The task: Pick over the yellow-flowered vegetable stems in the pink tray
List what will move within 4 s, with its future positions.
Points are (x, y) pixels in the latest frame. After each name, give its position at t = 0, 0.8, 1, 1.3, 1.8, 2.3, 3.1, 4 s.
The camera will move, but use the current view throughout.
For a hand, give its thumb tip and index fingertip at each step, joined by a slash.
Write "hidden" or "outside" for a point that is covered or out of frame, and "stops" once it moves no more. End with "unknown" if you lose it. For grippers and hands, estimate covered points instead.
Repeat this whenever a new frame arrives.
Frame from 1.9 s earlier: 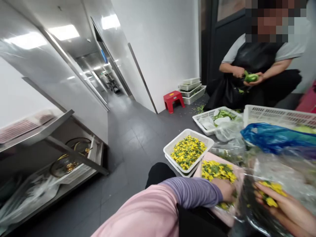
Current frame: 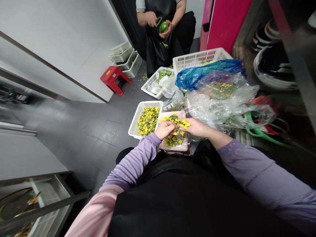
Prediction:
single yellow-flowered sprig: hidden (166, 125) (170, 125) (173, 123) (171, 122) (175, 127) stops
left hand: (175, 126)/(175, 133) (168, 123)/(166, 125) (170, 122)/(169, 124) (173, 121)/(172, 124) (169, 120)/(169, 122) (175, 127)/(175, 127) (176, 129)/(175, 131) (176, 124)/(174, 124)

